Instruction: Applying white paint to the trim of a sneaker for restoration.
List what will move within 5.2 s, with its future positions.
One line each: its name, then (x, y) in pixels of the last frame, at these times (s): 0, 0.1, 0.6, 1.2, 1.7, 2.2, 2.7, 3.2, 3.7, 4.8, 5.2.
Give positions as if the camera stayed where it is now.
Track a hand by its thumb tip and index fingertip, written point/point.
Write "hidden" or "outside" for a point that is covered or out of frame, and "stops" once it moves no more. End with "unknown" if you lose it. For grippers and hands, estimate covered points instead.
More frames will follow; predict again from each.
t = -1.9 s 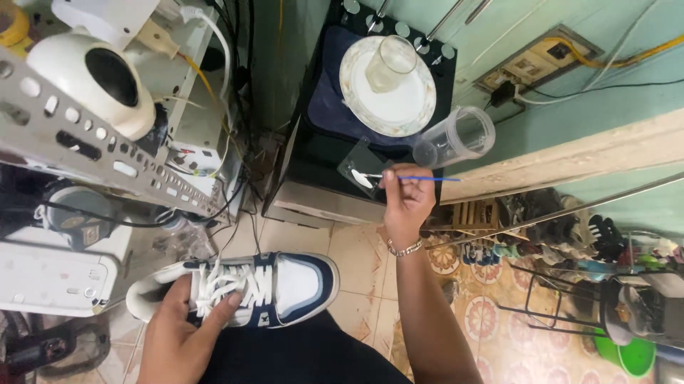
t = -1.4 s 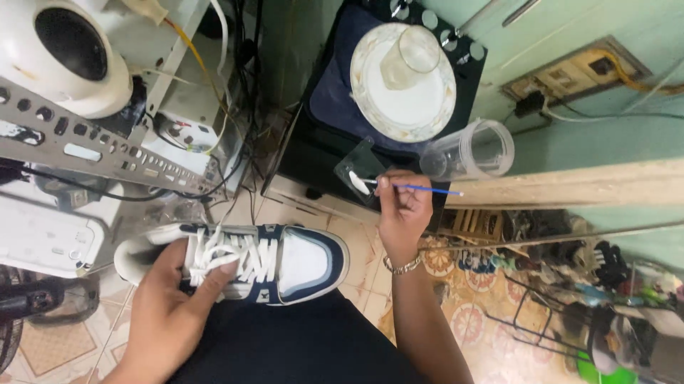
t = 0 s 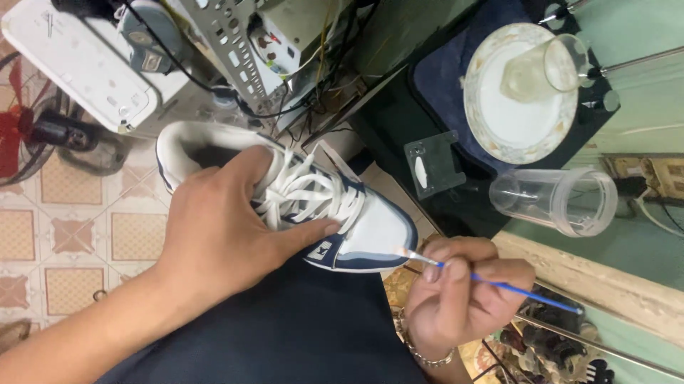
blue-handled paintbrush: (492, 282) (480, 284) (451, 286) (449, 286) (447, 284) (446, 289) (446, 289) (447, 288) (475, 293) (482, 208) (483, 272)
right hand: (464, 260)/(484, 267) (449, 258)/(471, 267) (409, 260)/(440, 269) (404, 257)/(435, 265) (397, 262)/(428, 267) (401, 263)/(432, 269) (402, 264)/(431, 272) (402, 262)/(431, 267) (408, 252)/(434, 260) (454, 186)/(468, 195) (450, 253)/(474, 261)

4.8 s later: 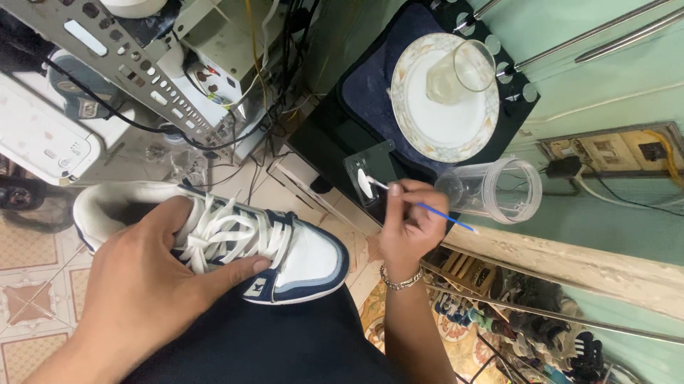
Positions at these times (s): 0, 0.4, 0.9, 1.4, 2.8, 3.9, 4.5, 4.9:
blue-handled paintbrush: (421, 206) (416, 273) (382, 284) (383, 288) (393, 285) (377, 291) (377, 295) (396, 287)
left hand: (258, 264)/(197, 247) (269, 256)/(207, 237) (266, 252)/(195, 233) (260, 260)/(190, 244) (262, 266)/(197, 247) (262, 267)/(192, 255) (261, 268)/(188, 257) (260, 270)/(185, 260)
right hand: (392, 188)/(405, 195) (383, 260)/(407, 263) (337, 273)/(360, 275) (344, 274)/(366, 277) (355, 267)/(379, 270) (329, 275)/(354, 278) (324, 279)/(350, 285) (346, 264)/(372, 270)

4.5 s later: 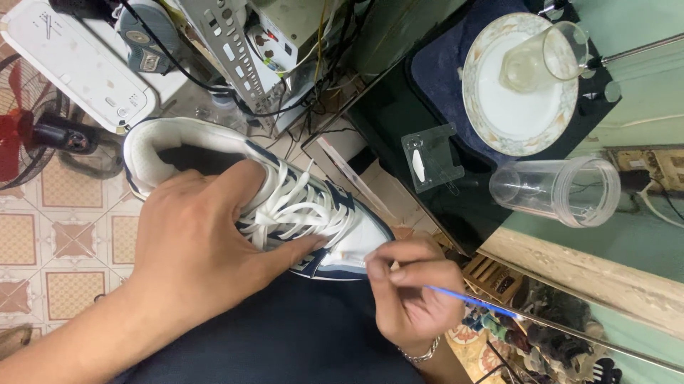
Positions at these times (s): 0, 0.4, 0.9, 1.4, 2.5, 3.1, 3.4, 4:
white and navy sneaker: (263, 203) (261, 203) (254, 211) (260, 216) (266, 201) (259, 203) stops
blue-handled paintbrush: (427, 287) (447, 282) (489, 203) (471, 202) (452, 270) (436, 274) (433, 280) (439, 276)
left hand: (311, 240)/(245, 217) (308, 242)/(241, 219) (292, 246)/(234, 222) (295, 254)/(241, 223) (305, 247)/(246, 218) stops
right hand: (370, 262)/(400, 271) (395, 251)/(423, 261) (468, 184)/(483, 195) (440, 178)/(456, 190) (410, 250)/(436, 258) (385, 252)/(414, 261) (379, 258)/(408, 267) (392, 244)/(423, 253)

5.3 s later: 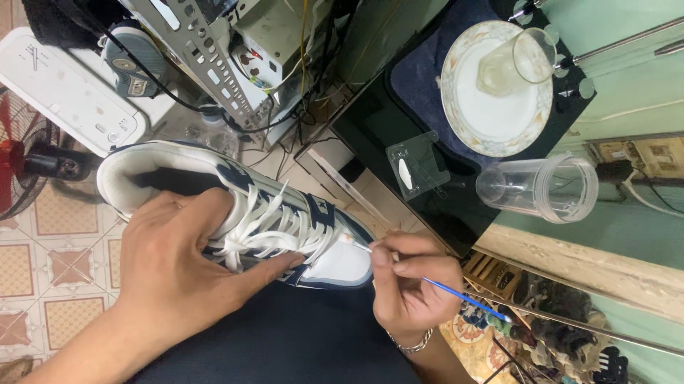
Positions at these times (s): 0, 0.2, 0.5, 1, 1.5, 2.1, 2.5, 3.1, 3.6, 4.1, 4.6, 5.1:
white and navy sneaker: (240, 218) (239, 218) (239, 218) (241, 219) (243, 224) (243, 223) (241, 223) (341, 179) (302, 227) (258, 245) (283, 246) (286, 247)
blue-handled paintbrush: (424, 279) (420, 285) (420, 290) (424, 291) (414, 304) (427, 295) (488, 241) (405, 269) (427, 247) (445, 228) (450, 221) (438, 221)
left hand: (287, 258)/(221, 241) (286, 258)/(223, 239) (285, 258)/(222, 241) (286, 258)/(223, 245) (286, 259)/(226, 239) (282, 253)/(226, 230) (274, 230)/(222, 215) (274, 264)/(276, 182) (169, 213)/(188, 199) (204, 81)/(294, 85) (248, 104)/(318, 109) (258, 109)/(323, 112)
right hand: (374, 249)/(404, 256) (378, 253)/(406, 269) (378, 260)/(404, 272) (376, 260)/(400, 274) (355, 272)/(382, 288) (367, 265)/(395, 277) (465, 217)/(482, 231) (419, 227)/(416, 167) (375, 200)/(337, 163) (424, 210)/(441, 171) (434, 204)/(456, 190) (415, 203)/(430, 189)

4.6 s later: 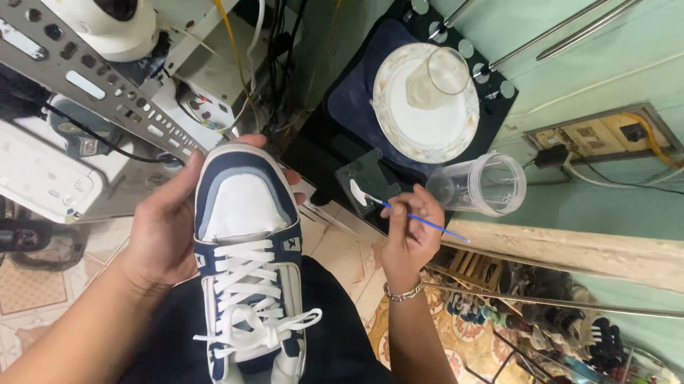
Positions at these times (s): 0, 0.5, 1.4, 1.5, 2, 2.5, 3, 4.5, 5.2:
white and navy sneaker: (250, 267) (254, 267) (272, 279) (268, 282) (251, 285) (250, 282) (248, 280) (249, 273) (249, 262)
blue-handled paintbrush: (415, 218) (404, 219) (428, 249) (423, 266) (405, 309) (396, 312) (386, 318) (453, 258) (402, 213)
left hand: (194, 147)/(264, 140) (205, 150)/(269, 141) (254, 150)/(314, 139) (257, 153)/(318, 144) (254, 164)/(302, 144) (251, 163)/(298, 146) (248, 163)/(296, 143) (238, 157)/(288, 140) (185, 157)/(245, 135)
right hand: (397, 204)/(414, 188) (381, 207)/(391, 191) (411, 233)/(429, 239) (395, 245)/(418, 253) (373, 284)/(415, 294) (357, 277)/(399, 288) (355, 280)/(395, 291) (425, 235)/(449, 244) (373, 198)/(381, 201)

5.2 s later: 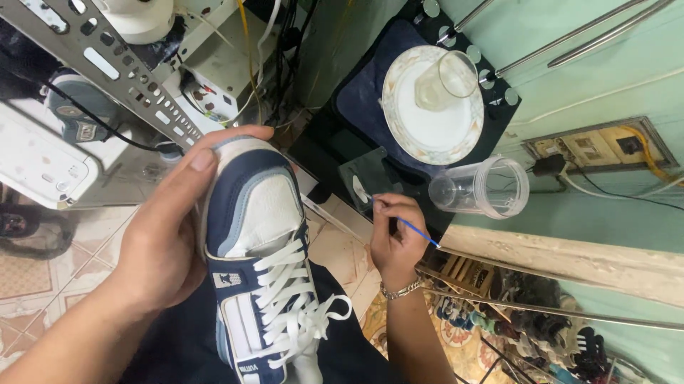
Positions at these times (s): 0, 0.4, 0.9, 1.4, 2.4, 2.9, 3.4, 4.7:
white and navy sneaker: (262, 267) (265, 270) (265, 291) (253, 296) (255, 298) (255, 299) (255, 299) (252, 282)
blue-handled paintbrush: (406, 222) (425, 210) (412, 287) (401, 293) (408, 278) (418, 284) (403, 306) (408, 223)
left hand: (205, 153)/(265, 133) (219, 150)/(278, 131) (250, 171)/(312, 152) (237, 173)/(302, 153) unknown
right hand: (377, 204)/(386, 209) (407, 200)/(420, 206) (386, 275)/(420, 271) (367, 277)/(399, 281) (366, 256)/(398, 263) (388, 254)/(420, 265) (357, 281)/(400, 284) (387, 203)/(400, 212)

